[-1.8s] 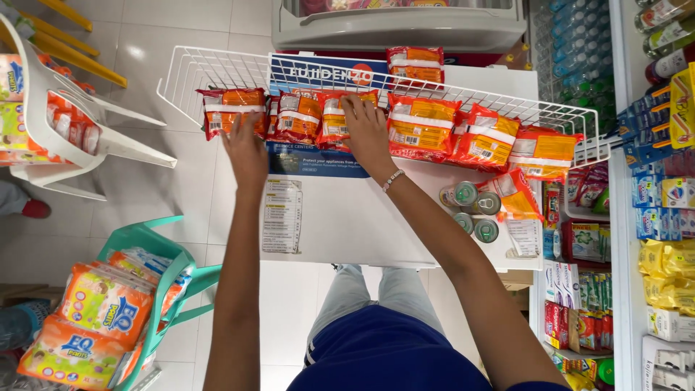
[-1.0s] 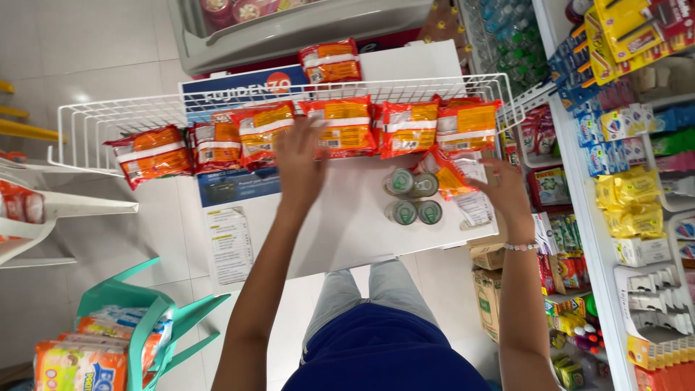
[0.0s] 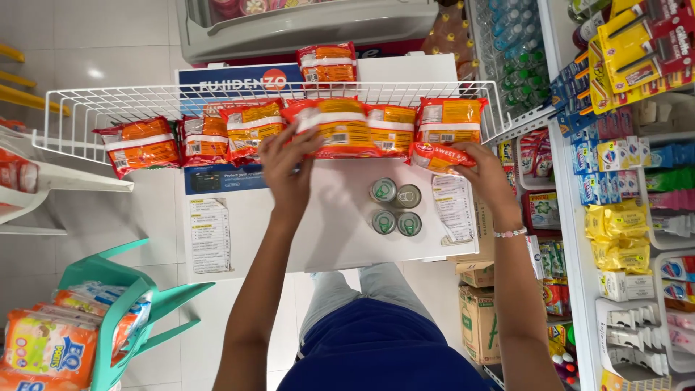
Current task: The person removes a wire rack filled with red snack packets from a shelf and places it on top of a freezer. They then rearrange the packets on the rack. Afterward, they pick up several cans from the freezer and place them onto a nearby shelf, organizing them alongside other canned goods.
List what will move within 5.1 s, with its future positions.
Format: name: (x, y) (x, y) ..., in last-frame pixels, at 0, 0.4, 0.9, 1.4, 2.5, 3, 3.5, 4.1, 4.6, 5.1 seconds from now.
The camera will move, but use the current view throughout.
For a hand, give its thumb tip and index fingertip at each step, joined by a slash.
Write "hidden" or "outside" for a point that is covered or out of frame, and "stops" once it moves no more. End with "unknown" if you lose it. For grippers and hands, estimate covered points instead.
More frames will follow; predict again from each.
red and orange snack packet bundle: (331, 127) (192, 141) (201, 143) (196, 139) (183, 117) stops
red and orange snack packet bundle: (442, 159) (424, 164) (252, 149) (250, 131) hidden hidden (240, 111) stops
red and orange snack packet bundle: (327, 64) (327, 64) (327, 64) (327, 64) (325, 55) (328, 47) (201, 17) (93, 136) (107, 127) (107, 127)
red and orange snack packet bundle: (451, 122) (451, 122) (451, 122) (451, 122) (423, 156) (438, 137) (416, 150) (372, 176) stops
red and orange snack packet bundle: hidden hidden hidden hidden (446, 129) (455, 124) (441, 137) (428, 151) stops
left hand: (318, 151)/(325, 143) (172, 167)/(169, 157) (181, 166)/(179, 153) (210, 168)/(203, 136) (310, 74)/(325, 28) (302, 85)/(313, 35) (181, 107)/(163, 30) (111, 157)/(102, 130) (119, 169)/(90, 136) (125, 169)/(107, 145)
right hand: (452, 169)/(454, 147) (444, 175)/(444, 154) (278, 149)/(281, 127) (265, 121)/(266, 100) (421, 183)/(419, 141) (424, 179)/(422, 145) (423, 197)/(431, 152) (466, 145)/(489, 134) (496, 93)/(504, 87) (511, 79)/(501, 80)

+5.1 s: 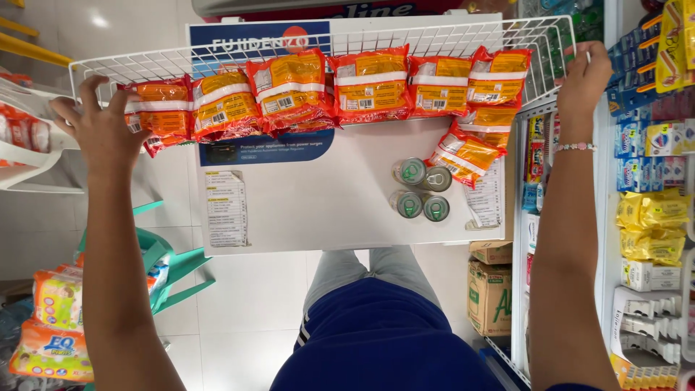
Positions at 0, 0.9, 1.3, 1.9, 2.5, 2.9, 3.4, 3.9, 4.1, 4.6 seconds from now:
white wire rack with snack packets: (326, 81) (336, 77) (341, 64) (340, 56) (334, 49) (329, 51) (333, 44) stops
left hand: (148, 136)/(129, 109) (151, 127)/(147, 106) (152, 108)/(148, 88) (155, 103)/(142, 84) (274, 131)/(254, 102) (286, 113)/(241, 79) (283, 103)/(239, 73) (281, 104)/(240, 72) (280, 103)/(239, 70) (278, 101)/(234, 69)
right hand: (582, 50)/(570, 52) (590, 36)/(585, 45) (592, 30)/(586, 39) (587, 32)/(593, 29) (431, 123)/(470, 60) (422, 108)/(465, 54) (424, 96)/(468, 52) stops

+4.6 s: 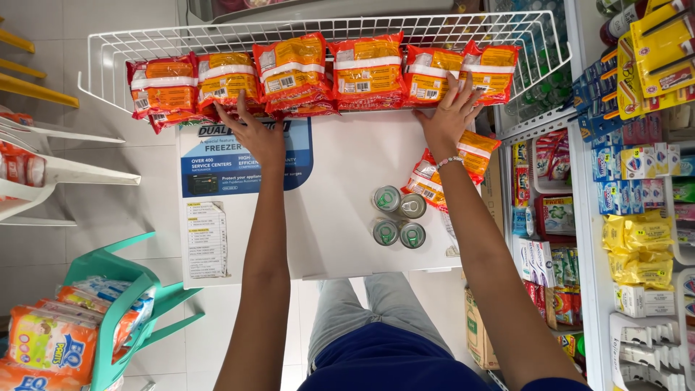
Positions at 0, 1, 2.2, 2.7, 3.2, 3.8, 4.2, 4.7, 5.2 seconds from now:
white wire rack with snack packets: (328, 67) (345, 59) stops
red and orange snack packet bundle: (430, 181) (443, 177) (466, 140) (464, 135) stops
red and orange snack packet bundle: (476, 153) (452, 137) (449, 122) hidden hidden hidden hidden hidden hidden
left hand: (279, 121)/(240, 92) (266, 144)/(246, 125) (269, 138)/(244, 120) (275, 136)/(252, 118) (274, 128)/(253, 112) (386, 194)/(395, 183) (388, 199)/(395, 185) (408, 230)/(393, 199) (398, 219)/(396, 190)
right hand: (414, 112)/(454, 73) (449, 156)/(482, 130) (454, 156)/(482, 143) (460, 145)/(494, 124) (471, 210)/(473, 185) (441, 208)/(423, 180) (439, 217)/(427, 187) (460, 227)/(443, 196) (447, 234)/(437, 211)

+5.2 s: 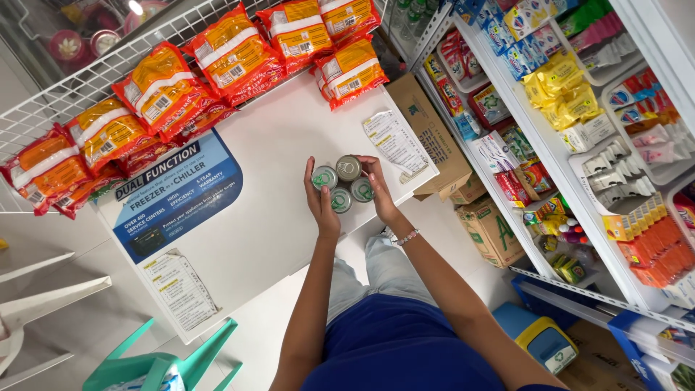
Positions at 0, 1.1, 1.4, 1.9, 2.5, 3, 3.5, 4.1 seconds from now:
left hand: (322, 184)/(310, 161) (551, 194)/(540, 139) (608, 188)/(602, 139) outside outside outside outside outside
right hand: (370, 173)/(357, 159) (592, 202)/(624, 180) (682, 214)/outside outside outside outside outside outside

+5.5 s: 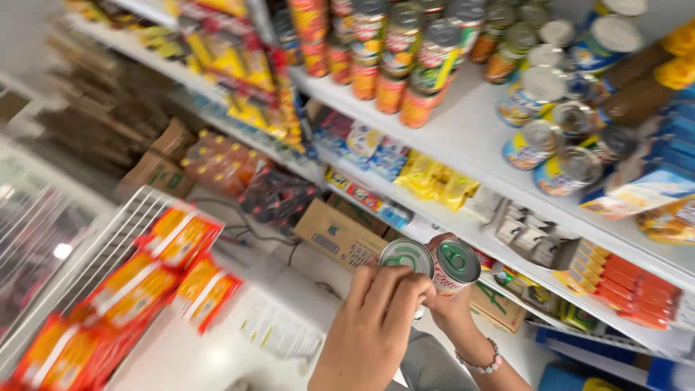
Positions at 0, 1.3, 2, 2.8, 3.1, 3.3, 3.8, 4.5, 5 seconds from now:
small white can with green lid: (453, 267) outside outside stops
small white can with green lid: (405, 267) outside outside stops
Young's Town can with gold lid: (410, 20) (410, 20) (410, 20) (410, 20) (410, 20) (410, 20) (408, 58) (294, 200) outside
green Young's Town can with silver lid: (437, 54) (437, 54) (437, 54) (437, 54) (437, 54) (437, 54) (441, 79) (349, 191) outside
left hand: (413, 304)/(423, 286) outside outside (426, 174)/(385, 135) (426, 88)/(419, 50) (417, 62)/(418, 25) (424, 67)/(423, 60) (254, 263)/(237, 280) outside
right hand: (413, 296)/(430, 251) outside/(168, 390) outside (460, 216)/(477, 191) (454, 111)/(496, 71) (437, 94)/(480, 40) (431, 87)/(461, 55) (283, 251)/(299, 206) outside

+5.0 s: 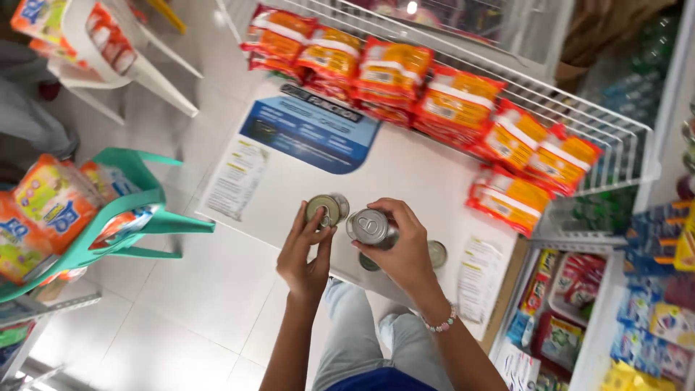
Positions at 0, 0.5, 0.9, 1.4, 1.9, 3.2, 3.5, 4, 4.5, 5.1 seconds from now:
Young's Town can with gold lid: (327, 211) (347, 247) (352, 225) hidden hidden hidden (336, 236) stops
green Young's Town can with silver lid: (369, 227) (358, 210) (349, 202) stops
Young's Town can with silver lid: outside outside outside outside outside outside (554, 318) (300, 254) (312, 228) (319, 213)
red can with gold lid: hidden hidden hidden hidden outside outside outside (351, 224) (305, 199) (311, 188)
left hand: (329, 226)/(324, 229) (346, 262)/(343, 263) (361, 243)/(354, 232) outside outside outside (553, 346)/(549, 299) (315, 266)/(285, 245) (318, 240)/(301, 213) (321, 234)/(290, 200)
right hand: (354, 244)/(371, 208) (360, 223)/(358, 196) (427, 213)/(446, 191) outside outside outside outside (347, 243)/(356, 204) (310, 210)/(294, 186) (321, 200)/(302, 190)

